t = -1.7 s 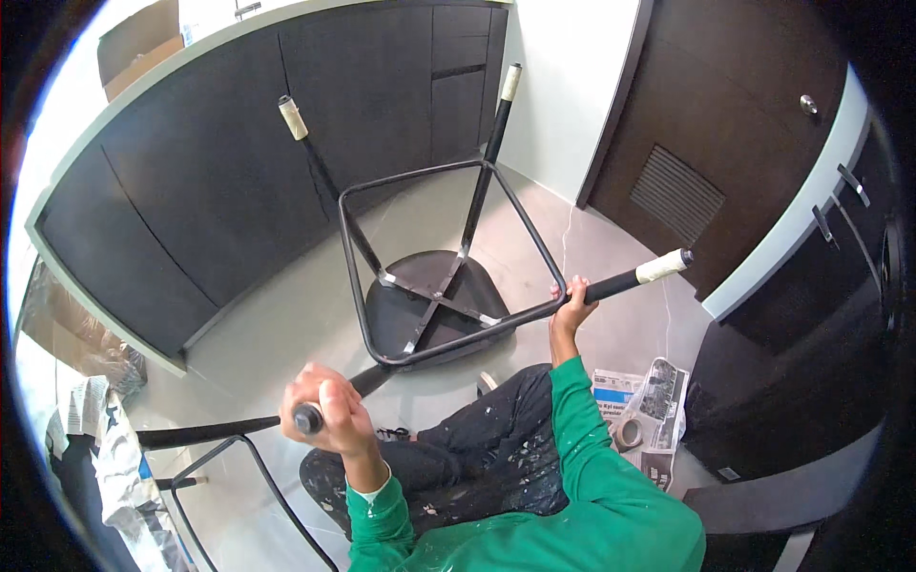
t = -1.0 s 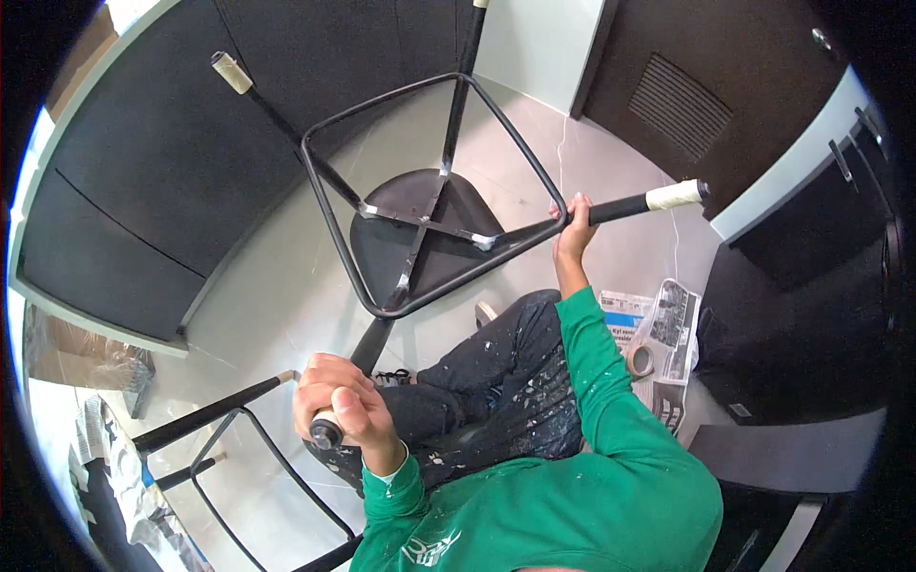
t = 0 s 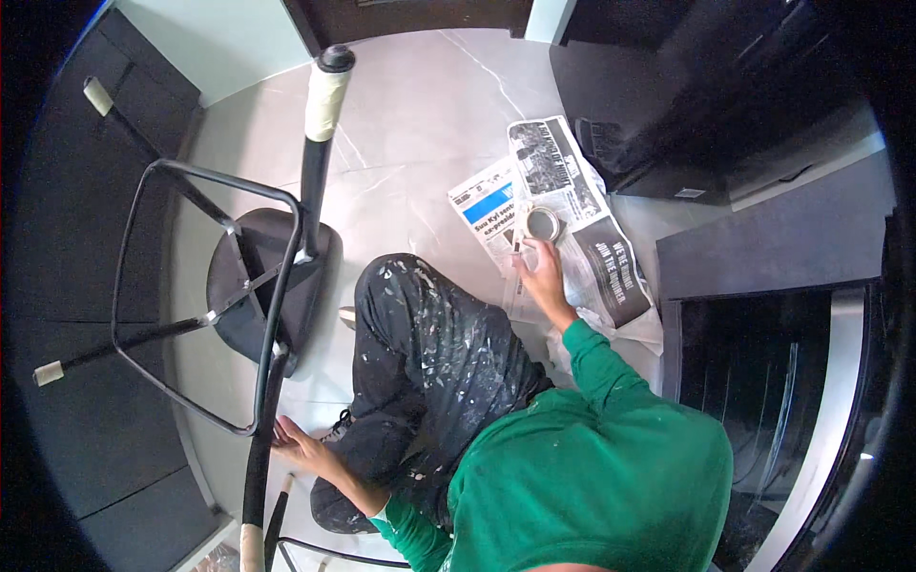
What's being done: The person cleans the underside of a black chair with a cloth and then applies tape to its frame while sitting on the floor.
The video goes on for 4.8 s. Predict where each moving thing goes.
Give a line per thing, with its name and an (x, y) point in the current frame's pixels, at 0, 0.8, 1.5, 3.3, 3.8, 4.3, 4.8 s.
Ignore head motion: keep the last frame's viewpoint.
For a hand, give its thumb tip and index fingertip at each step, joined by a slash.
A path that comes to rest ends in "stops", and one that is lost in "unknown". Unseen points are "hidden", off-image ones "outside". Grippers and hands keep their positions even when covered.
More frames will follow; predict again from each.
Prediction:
white cloth: (561, 347) (561, 347) (565, 336) (334, 368) stops
left hand: (282, 421)/(262, 422) (321, 428)/(301, 432) (324, 430)/(306, 428) (311, 362)/(307, 357) (309, 367)/(311, 361) (305, 368)/(309, 369) (305, 369)/(305, 368)
right hand: (515, 258)/(524, 240) (551, 239)/(553, 234) (573, 346)/(583, 315) (465, 171)/(465, 150) outside stops

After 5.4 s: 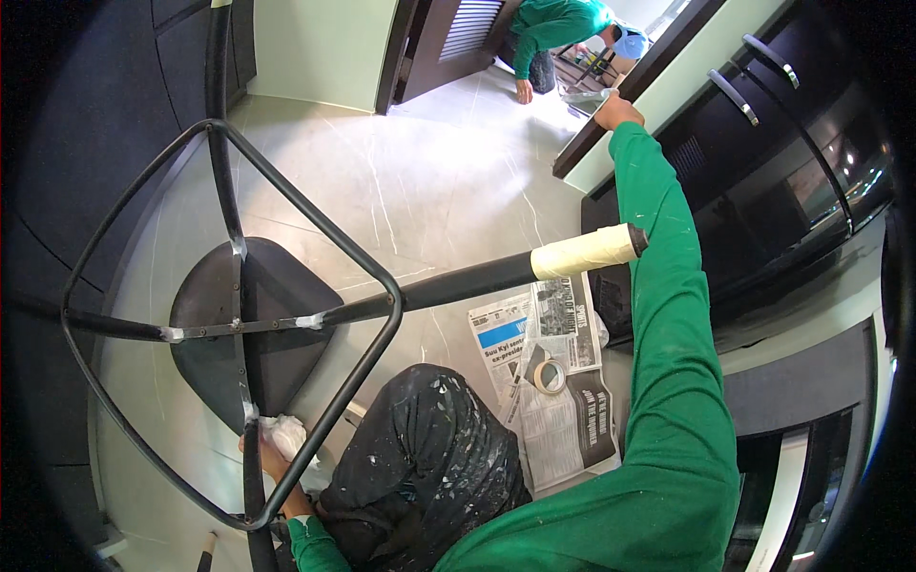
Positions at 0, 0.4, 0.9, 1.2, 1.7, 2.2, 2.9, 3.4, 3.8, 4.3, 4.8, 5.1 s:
white cloth: (285, 435) (285, 433) (275, 443) (232, 421) (258, 430) (277, 423) (283, 417) (241, 461) (254, 422) (276, 411) (321, 403) (273, 363)
left hand: (256, 426)/(254, 429) (254, 430)/(252, 427) (233, 429)/(237, 427) (231, 414)/(223, 411) (255, 434)/(243, 420) (291, 429)/(288, 409) (282, 433)/(278, 406) (238, 449)/(224, 445) (265, 427)/(246, 423) (297, 414)/(280, 403) (313, 408)/(309, 389) (277, 473)/(237, 469)
right hand: (599, 112)/(617, 88) (547, 159)/(554, 127) (501, 451)/(505, 424) (482, 466)/(478, 444) (483, 469)/(479, 447) (482, 468)/(477, 448) (484, 470)/(479, 448) (485, 465)/(480, 445) (487, 464)/(485, 441) (488, 462)/(484, 440) (353, 442)/(323, 397) (297, 381)/(264, 357)

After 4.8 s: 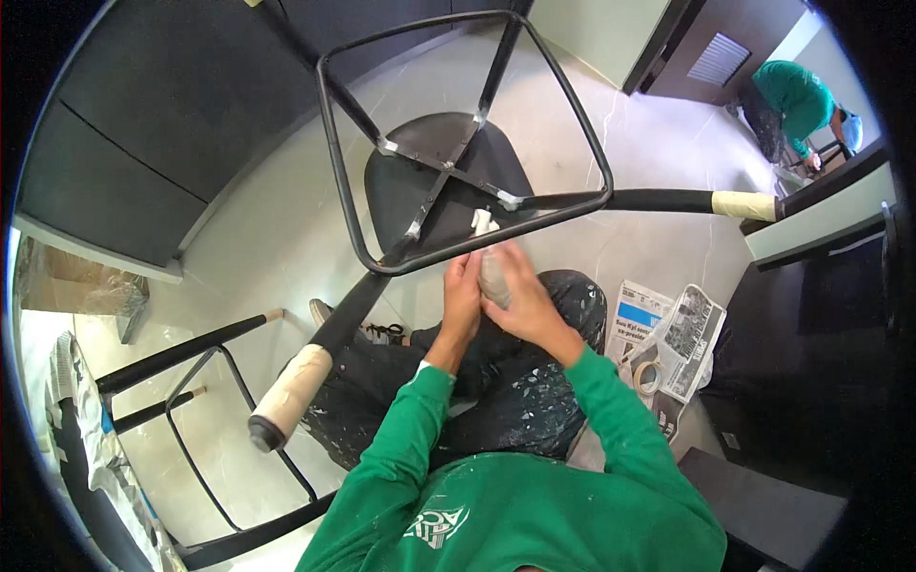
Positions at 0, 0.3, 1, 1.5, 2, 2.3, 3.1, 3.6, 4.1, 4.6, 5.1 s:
black chair with taped legs: (448, 169) (448, 169) (448, 169) (441, 174) (442, 169) (452, 168) (447, 169) (447, 169) (436, 171) (468, 168) (447, 166)
white cloth: (488, 250) (460, 211) (490, 206) (463, 205) (479, 214) (491, 215) (479, 212) (479, 200) (492, 208) (504, 217) (542, 199)
left hand: (477, 252)/(481, 240) (412, 277)/(377, 258) (384, 272)/(334, 215) (389, 265)/(337, 215) (385, 267)/(332, 217) (388, 267)/(336, 214) (384, 272)/(331, 217) (390, 262)/(338, 211) (390, 265)/(338, 214) (389, 262)/(336, 208) (324, 248)/(288, 196)
right hand: (491, 294)/(499, 241) (468, 236)/(456, 202) (469, 214)/(473, 208) (479, 213)/(482, 209) (485, 224)/(489, 219) (488, 223)/(495, 216) (478, 221)/(484, 219) (485, 216)/(487, 206) (423, 264)/(418, 256) (497, 229)/(500, 226) (534, 205)/(537, 205)

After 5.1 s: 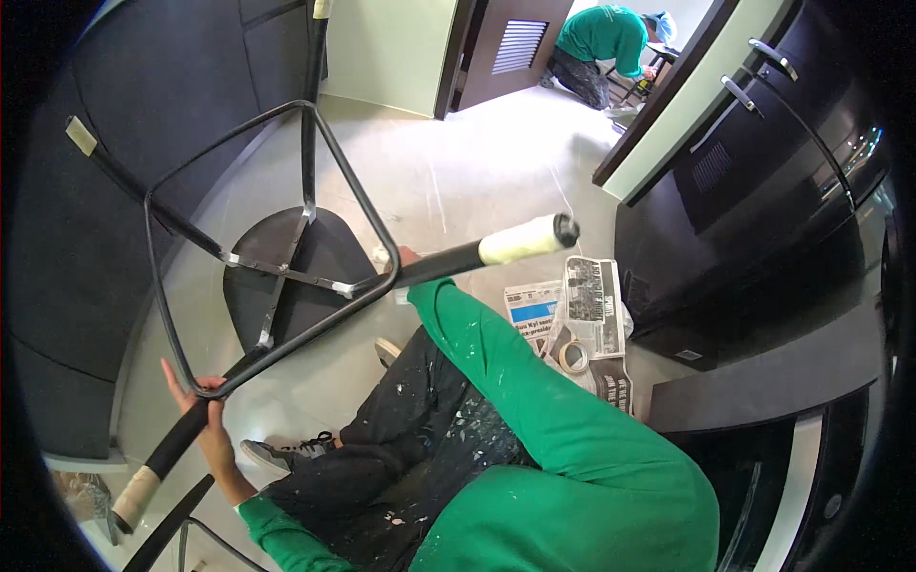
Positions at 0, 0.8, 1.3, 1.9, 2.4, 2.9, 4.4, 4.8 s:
black chair with taped legs: (283, 273) (256, 286) (257, 292) (221, 330) (190, 366) (182, 380) (167, 414) (164, 428)
white cloth: (384, 259) (309, 313) (294, 342) (285, 353) (303, 298) (299, 355) (316, 359) (338, 376)
left hand: (214, 401)/(164, 366) (252, 449)/(194, 436) (252, 429)/(245, 404) (180, 508)/(179, 468) (179, 514)/(178, 478) (175, 506)/(178, 473) (181, 504)/(186, 472) (180, 497)/(187, 471)
right hand: (379, 268)/(382, 266) (319, 332)/(309, 314) (310, 355)/(297, 336) (302, 353)/(289, 348) (316, 306)/(307, 298) (319, 360)/(303, 356) (304, 356)/(301, 356) (305, 361)/(304, 362)

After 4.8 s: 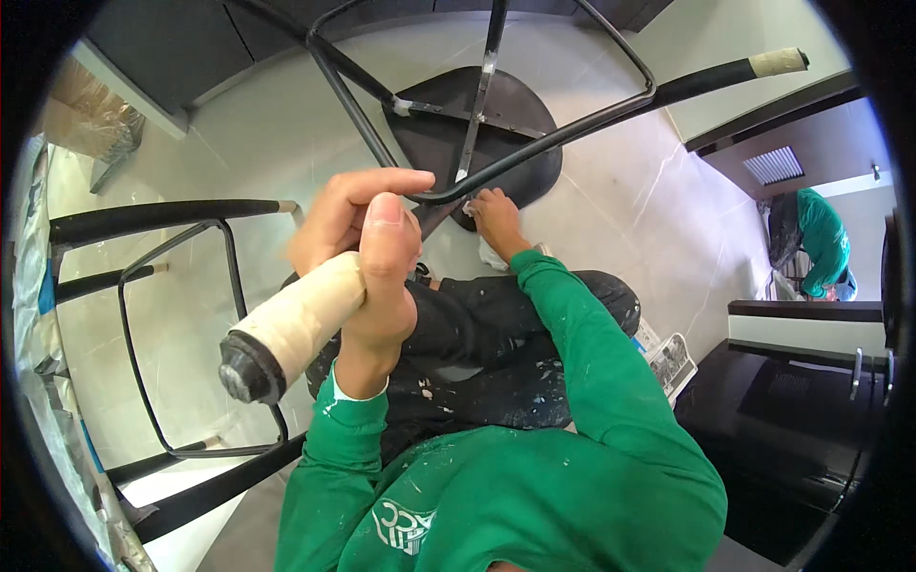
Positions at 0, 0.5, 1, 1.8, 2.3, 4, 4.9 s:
black chair with taped legs: (477, 119) (465, 125) (464, 126) (463, 127) (487, 120) (513, 128) (513, 133)
white cloth: (485, 240) (484, 245) (487, 239) (489, 237) (482, 204) (518, 201) (502, 201)
right hand: (475, 203)/(472, 202) (474, 202)/(471, 199) (478, 193)/(475, 191) (478, 195)/(475, 194) (484, 200)/(479, 194) (542, 194)/(554, 180) (533, 180)/(526, 177)

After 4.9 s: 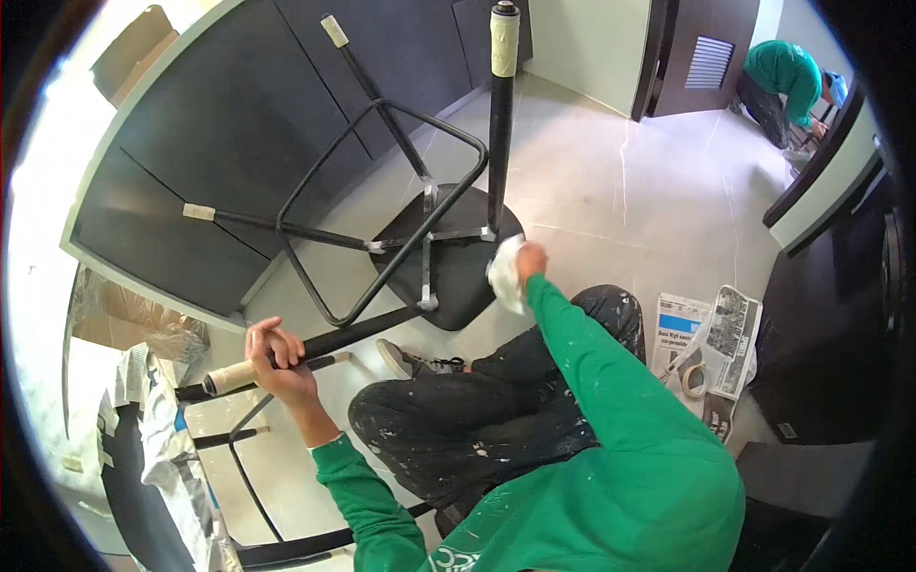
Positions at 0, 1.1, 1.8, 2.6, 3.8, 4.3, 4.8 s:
black chair with taped legs: (428, 237) (487, 205) (464, 211) (494, 193) (488, 208) (518, 205) (549, 197)
white cloth: (508, 272) (507, 233) (516, 259) (538, 242) (560, 236) (575, 225) (562, 233)
left hand: (256, 329)/(278, 316) (266, 180)/(267, 188) (456, 126)/(464, 137) (439, 134)/(447, 144) (434, 173)/(448, 149) (417, 174)/(428, 156) (383, 187)/(388, 170)
right hand: (521, 242)/(517, 241) (526, 201)/(511, 217) (544, 220)/(524, 222) (503, 246)/(500, 245) (543, 240)/(538, 232) (592, 232)/(587, 227) (561, 245)/(549, 228)

